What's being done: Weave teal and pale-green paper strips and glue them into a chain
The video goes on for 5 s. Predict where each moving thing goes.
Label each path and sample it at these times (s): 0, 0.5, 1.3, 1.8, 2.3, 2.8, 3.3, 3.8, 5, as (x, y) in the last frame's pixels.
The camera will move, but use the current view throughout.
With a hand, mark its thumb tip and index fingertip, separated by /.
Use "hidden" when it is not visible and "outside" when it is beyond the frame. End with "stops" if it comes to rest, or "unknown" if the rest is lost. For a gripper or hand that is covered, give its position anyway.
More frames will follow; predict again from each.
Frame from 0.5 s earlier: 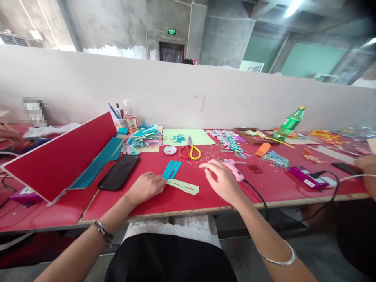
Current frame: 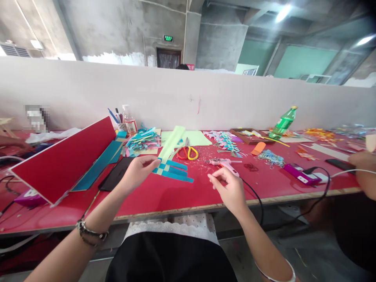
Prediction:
woven teal and pale-green paper strips: (170, 161) (156, 180) (166, 177) (165, 177) (165, 177) (165, 178) (165, 178) (165, 178) (169, 176)
left hand: (161, 161)/(160, 167) (148, 181)/(143, 188) (160, 191)/(159, 181) (165, 190)/(164, 177) (166, 188)/(166, 179) (166, 189)/(165, 178) (166, 189)/(163, 176) (165, 189)/(164, 177) (165, 176)/(164, 177)
right hand: (210, 176)/(215, 181) (208, 184)/(211, 194) (179, 183)/(174, 174) (174, 176)/(170, 176) (173, 175)/(175, 178) (174, 177)/(176, 178) (173, 173)/(163, 174) (172, 171)/(164, 174) (183, 159)/(186, 164)

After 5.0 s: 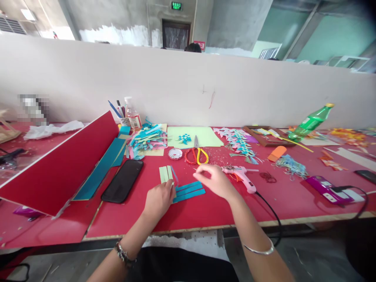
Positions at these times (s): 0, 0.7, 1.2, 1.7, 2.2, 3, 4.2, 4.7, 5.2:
pink hot glue gun: (240, 174) (239, 173) (238, 173) (238, 175) (211, 179) (197, 180) (213, 178) (220, 178) (226, 177)
left hand: (172, 187)/(171, 186) (176, 193)/(175, 190) (177, 191)/(175, 190) (170, 187)/(166, 190) (167, 185)/(166, 194) stops
right hand: (196, 174)/(199, 179) (233, 179)/(240, 170) (237, 180)/(246, 174) (236, 179)/(243, 180) (210, 192)/(218, 180) (202, 193)/(204, 180) (219, 190)/(218, 178) (226, 188)/(226, 178) (231, 188)/(232, 178)

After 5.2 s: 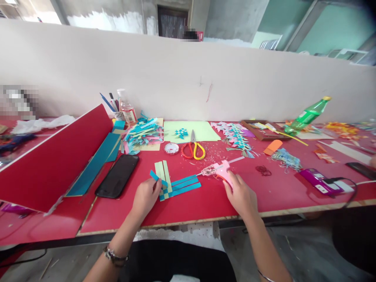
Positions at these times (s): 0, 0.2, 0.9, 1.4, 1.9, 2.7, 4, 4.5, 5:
pink hot glue gun: (222, 171) (224, 171) (240, 173) stops
left hand: (161, 180)/(161, 190) (161, 180)/(160, 190) (164, 188)/(164, 190) (164, 191)/(167, 189) (164, 191)/(167, 190) (164, 192)/(166, 190) (164, 191)/(167, 189) (166, 192)/(169, 189) (166, 191)/(167, 192)
right hand: (227, 181)/(228, 172) (228, 181)/(231, 171) (190, 192)/(186, 181) (179, 194)/(175, 184) (181, 193)/(180, 184) (174, 197)/(170, 186) (197, 185)/(194, 178) (192, 191)/(191, 190) (195, 188)/(196, 192)

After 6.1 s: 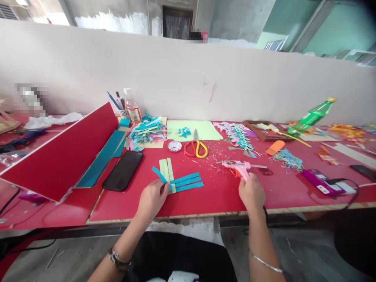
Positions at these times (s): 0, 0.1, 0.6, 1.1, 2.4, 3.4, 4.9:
pink hot glue gun: (241, 168) (235, 168) (200, 179) (198, 180) (210, 178) (220, 177) (236, 171)
right hand: (243, 179)/(246, 176) (238, 181)/(241, 174) (201, 193)/(207, 180) (202, 192)/(204, 180) (217, 189)/(218, 180) (226, 188)/(227, 180) (235, 175)/(243, 170)

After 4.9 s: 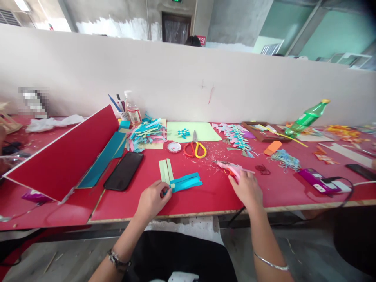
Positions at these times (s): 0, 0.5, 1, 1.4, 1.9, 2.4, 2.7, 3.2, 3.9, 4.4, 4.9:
pink hot glue gun: (234, 170) (233, 171) (233, 171) (233, 171) (233, 171) (233, 171) (233, 171) (233, 171) (233, 171) (233, 170) (237, 160)
left hand: (170, 189)/(169, 192) (168, 192)/(169, 192) (168, 191)/(169, 192) (168, 192)/(169, 192) (167, 192)/(169, 192) (168, 191)/(169, 192) (168, 191)/(169, 191) (167, 188)/(163, 181) (157, 180)/(159, 172) (163, 176)/(167, 167) (175, 165)/(176, 156)
right hand: (233, 175)/(240, 169) (179, 201)/(176, 188) (186, 199)/(184, 188) (193, 195)/(191, 186) (197, 194)/(196, 185) (197, 194)/(195, 186) (202, 192)/(202, 183) (199, 193)/(198, 184) (215, 193)/(212, 182) (232, 181)/(238, 181) (237, 170)/(238, 168)

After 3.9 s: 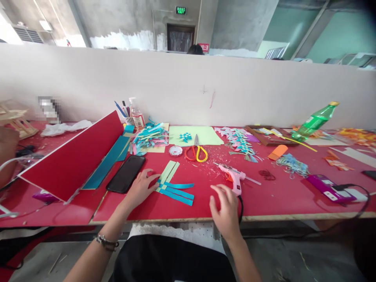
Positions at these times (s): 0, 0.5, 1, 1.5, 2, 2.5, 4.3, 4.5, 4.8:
woven teal and pale-green paper strips: (172, 185) (175, 183) (177, 183) (178, 182) (178, 185) (171, 193) (180, 186) stops
pink hot glue gun: (235, 175) (235, 175) (238, 164) (221, 130) (221, 140) (220, 141) hidden (220, 142) hidden
left hand: (157, 183)/(160, 175) (164, 179)/(168, 170) (176, 168)/(178, 159) (176, 167)/(177, 163) (174, 168)/(170, 159) (160, 191)/(167, 176) (174, 186)/(180, 179) (178, 165)/(180, 158) (179, 169)/(182, 163)
right hand: (215, 197)/(212, 187) (234, 185)/(240, 186) (238, 175)/(240, 172) (220, 137)/(222, 135) (219, 146)/(222, 144) (217, 148)/(220, 145) unknown

